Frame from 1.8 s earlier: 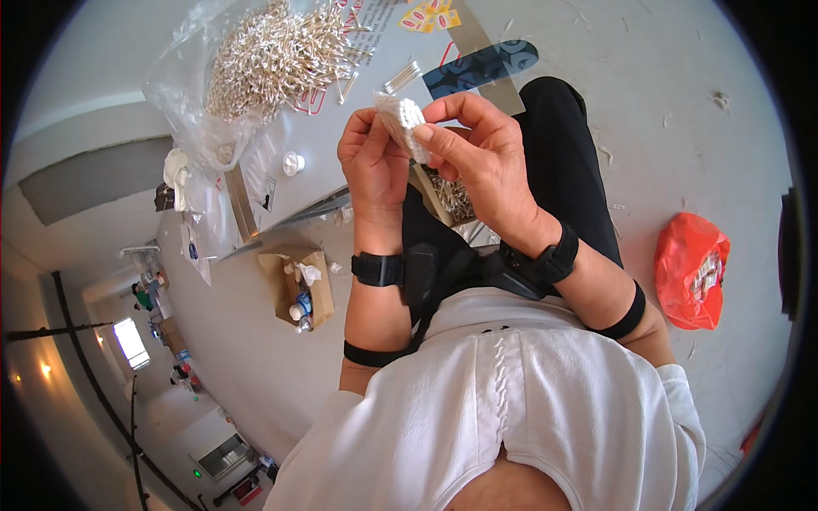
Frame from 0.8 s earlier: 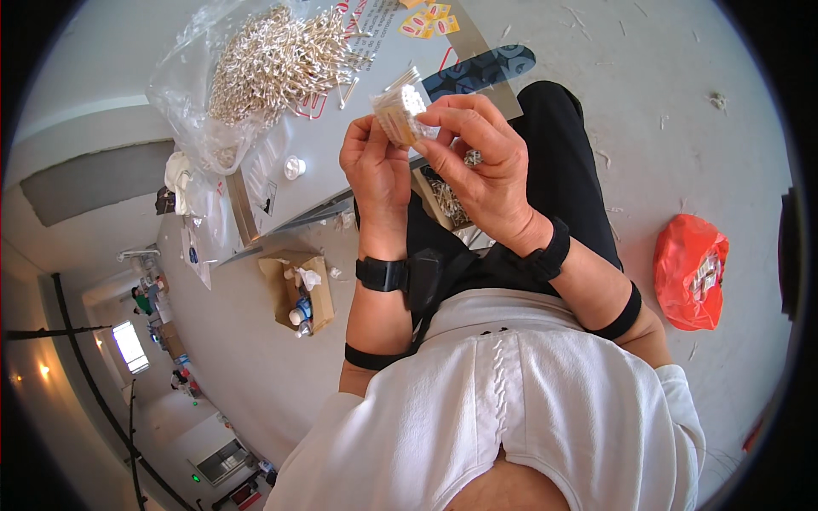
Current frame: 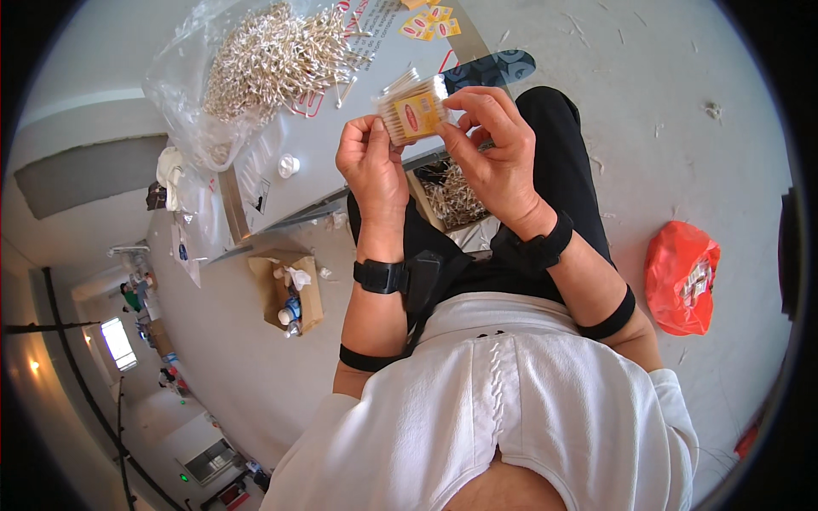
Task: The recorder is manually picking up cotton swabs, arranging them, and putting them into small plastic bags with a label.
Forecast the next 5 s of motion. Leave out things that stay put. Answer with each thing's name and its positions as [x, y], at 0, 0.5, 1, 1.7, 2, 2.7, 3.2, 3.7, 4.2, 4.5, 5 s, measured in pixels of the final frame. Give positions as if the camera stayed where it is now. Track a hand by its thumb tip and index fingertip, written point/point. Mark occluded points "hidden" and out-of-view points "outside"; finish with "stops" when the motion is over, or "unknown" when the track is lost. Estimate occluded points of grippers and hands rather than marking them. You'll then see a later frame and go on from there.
clear swab packet with yellow label: [413, 110] [424, 114] [426, 114] [425, 115] [428, 115] [432, 118] stops
left hand: [377, 118]/[382, 118] [389, 122]/[387, 122] [401, 127]/[389, 124] [400, 125]/[389, 126] [388, 134]/[389, 127] [392, 138]/[390, 129] [399, 138]/[393, 131] [400, 134]/[396, 125] [401, 128]/[399, 123] [404, 130]/[399, 122] [410, 134]/[402, 124]
right hand: [447, 128]/[450, 106] [451, 118]/[458, 108] [453, 118]/[458, 106] [451, 122]/[456, 109] [454, 121]/[460, 108] [457, 121]/[460, 108] [457, 122]/[461, 111] [461, 119]/[462, 108] [461, 119]/[465, 108] [463, 117]/[465, 107] [464, 113]/[470, 112]

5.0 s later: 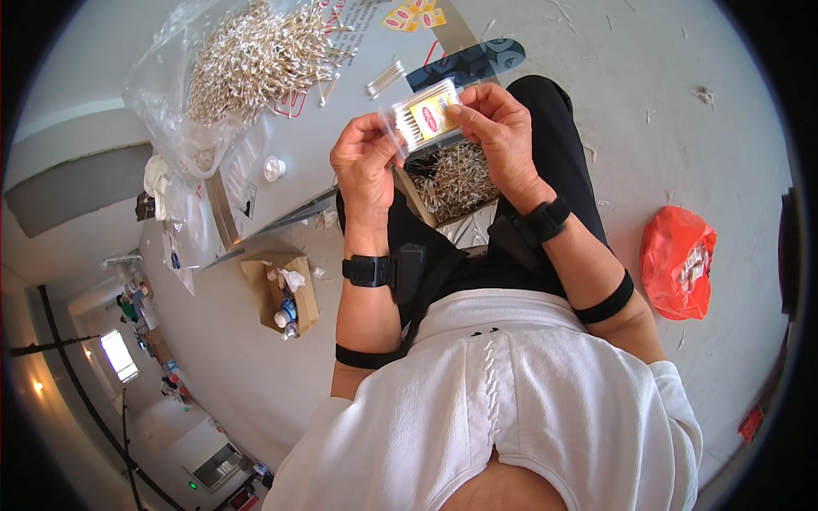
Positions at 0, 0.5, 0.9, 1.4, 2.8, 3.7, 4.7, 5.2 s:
clear swab packet with yellow label: [424, 116] [423, 118] [421, 118] [424, 115] [449, 106] [466, 99] stops
wooden cotton swab: hidden hidden hidden hidden hidden hidden [384, 82] [396, 109]
left hand: [397, 131]/[388, 121] [392, 129]/[383, 122] [383, 127]/[381, 124] [372, 127]/[372, 122] [348, 141]/[346, 140] [377, 104]/[372, 101] [376, 100]/[369, 100] [377, 121]/[376, 119]
right hand: [452, 107]/[458, 106] [447, 111]/[459, 106] [440, 117]/[457, 107] [449, 113]/[460, 101] [472, 104]/[476, 90] [489, 98]/[495, 91] stops

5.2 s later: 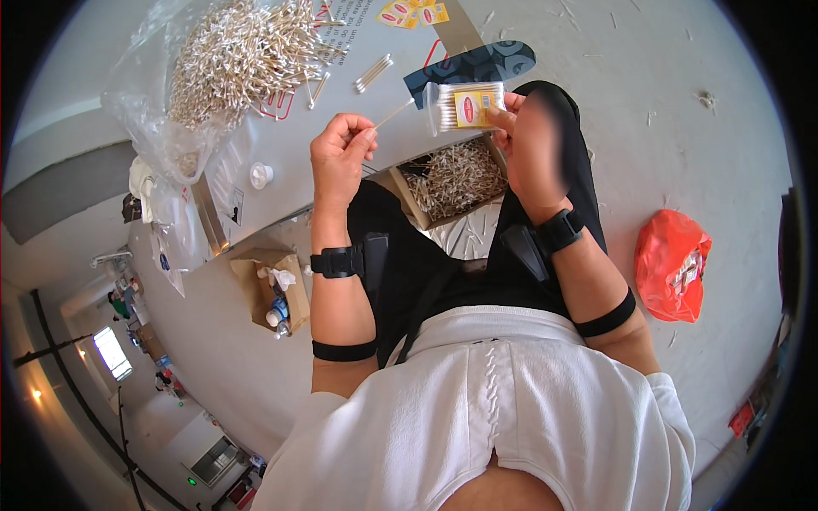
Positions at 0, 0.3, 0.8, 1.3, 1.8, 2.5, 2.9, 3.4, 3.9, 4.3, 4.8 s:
clear swab packet with yellow label: [465, 107] [463, 109] [457, 112] [456, 112] [450, 114] [442, 102] [451, 93] [454, 94] [453, 98] stops
wooden cotton swab: [392, 115] [401, 121] [408, 122] [412, 122] [423, 121] hidden hidden hidden hidden hidden hidden
left hand: [371, 128]/[370, 127] [380, 131]/[379, 130] [389, 130]/[388, 128] [388, 130]/[388, 126] [399, 128]/[398, 124] [404, 123]/[387, 104] [418, 115]/[385, 89] [416, 116]/[382, 90] [396, 109]/[373, 87] [406, 108]/[373, 81] [406, 110]/[374, 79]
right hand: [492, 107]/[498, 97] [489, 108]/[495, 98] [482, 113]/[487, 100] [479, 114]/[485, 101] [474, 116]/[478, 105] [460, 122]/[489, 107] [466, 115]/[495, 106] [473, 109]/[494, 95] [478, 108]/[493, 96] stops

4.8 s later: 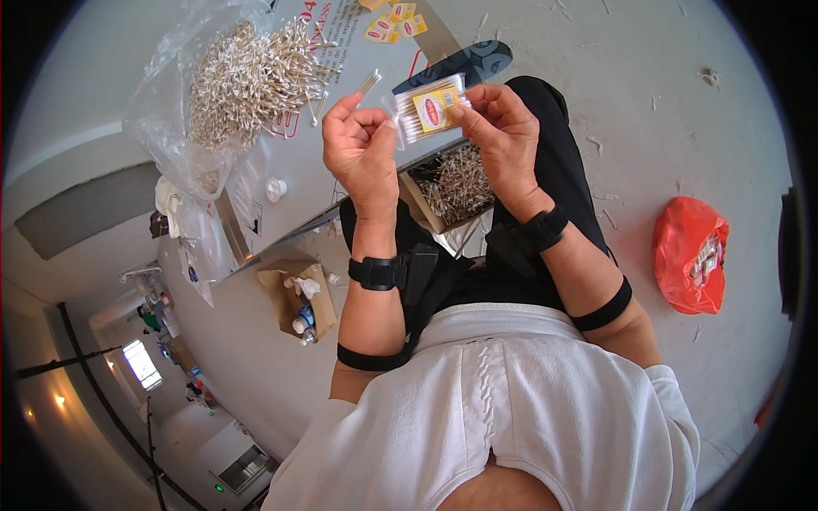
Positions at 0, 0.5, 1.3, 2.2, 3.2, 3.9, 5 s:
clear swab packet with yellow label: [429, 110] [458, 92] [459, 94] [450, 101] [442, 106] [430, 112] [413, 114]
wooden cotton swab: [412, 118] [395, 110] hidden hidden hidden hidden hidden
wooden cotton swab: hidden hidden [371, 91] [388, 118] [401, 118] [409, 119] hidden
left hand: [389, 120]/[357, 95] [363, 128]/[334, 108] [366, 128]/[364, 126] [366, 131]/[362, 131] [375, 134]/[369, 130] [387, 127]/[383, 125] [381, 129]/[387, 103]
right hand: [456, 108]/[464, 101] [488, 91]/[495, 87] [487, 91]/[493, 87] [477, 98]/[485, 91] [470, 102]/[477, 94] [454, 110]/[464, 99] [420, 137]/[445, 93]

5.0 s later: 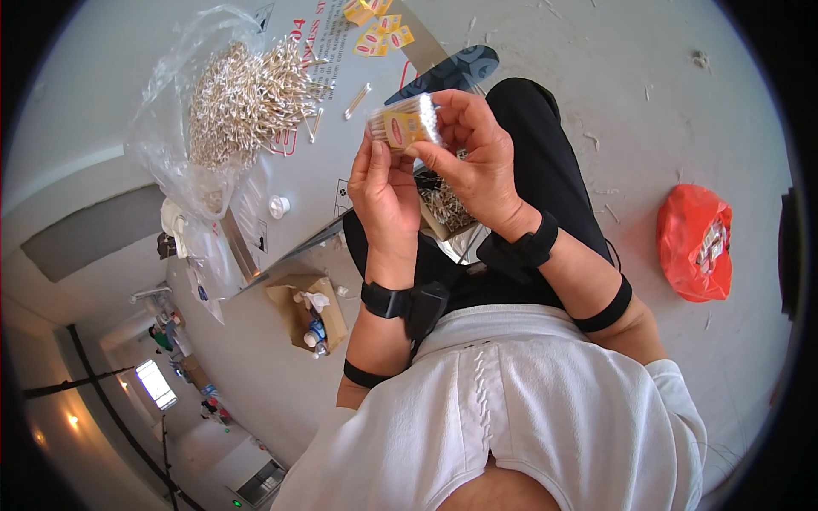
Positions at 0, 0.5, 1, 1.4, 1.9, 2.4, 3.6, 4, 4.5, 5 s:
clear swab packet with yellow label: [404, 125] [395, 129] [387, 130] [388, 132] [366, 142] [392, 136] [389, 121] [402, 127] [399, 143] [383, 220]
left hand: [374, 143]/[379, 116] [374, 141]/[388, 116] [376, 141]/[380, 111] [369, 139]/[374, 112] [363, 144]/[364, 123] [348, 140]/[345, 121] [388, 138]/[387, 138] [435, 173]/[416, 126] [401, 163]/[393, 139] [353, 202]/[353, 200]
right hand: [412, 148]/[433, 103] [381, 152]/[401, 114] [385, 153]/[383, 113] [409, 119]/[385, 109] [398, 154]/[407, 157] [439, 109]/[441, 110] [411, 128]/[407, 124] [433, 157]/[431, 153] [415, 138]/[413, 134] [395, 191]/[397, 182]

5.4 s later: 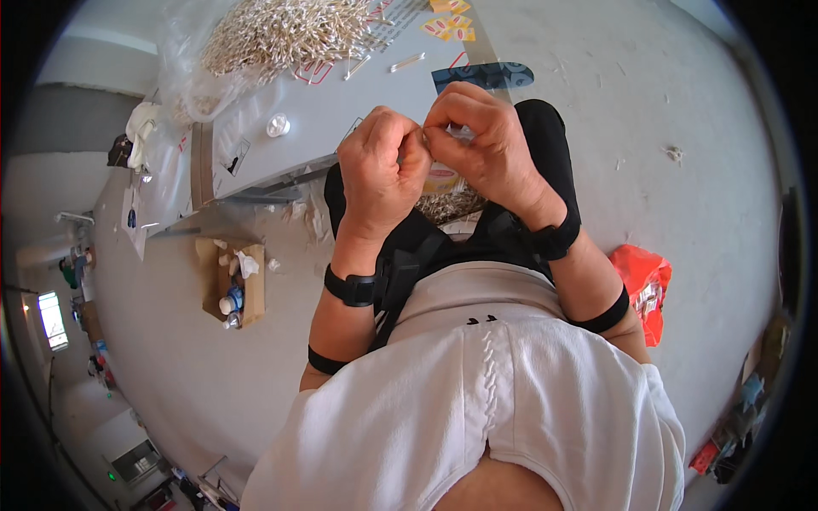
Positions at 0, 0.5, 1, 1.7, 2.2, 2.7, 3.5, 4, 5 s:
clear swab packet with yellow label: [441, 164] [411, 159] [415, 155] [426, 153] [415, 136] [428, 117] [428, 143] stops
left hand: [411, 133]/[411, 136] [359, 139]/[362, 145] [363, 128]/[368, 134] [373, 120]/[400, 134] [351, 121]/[361, 123] [377, 125]/[379, 130] [374, 119]/[384, 134] [380, 126]/[388, 139] [403, 149]/[395, 139]
right hand: [434, 139]/[438, 130] [492, 119]/[490, 118] [424, 174]/[412, 162] [438, 175]/[425, 156] [446, 158]/[435, 135] [454, 123]/[447, 102] [466, 118]/[441, 128] [467, 134]/[446, 124] [465, 143]/[447, 123]

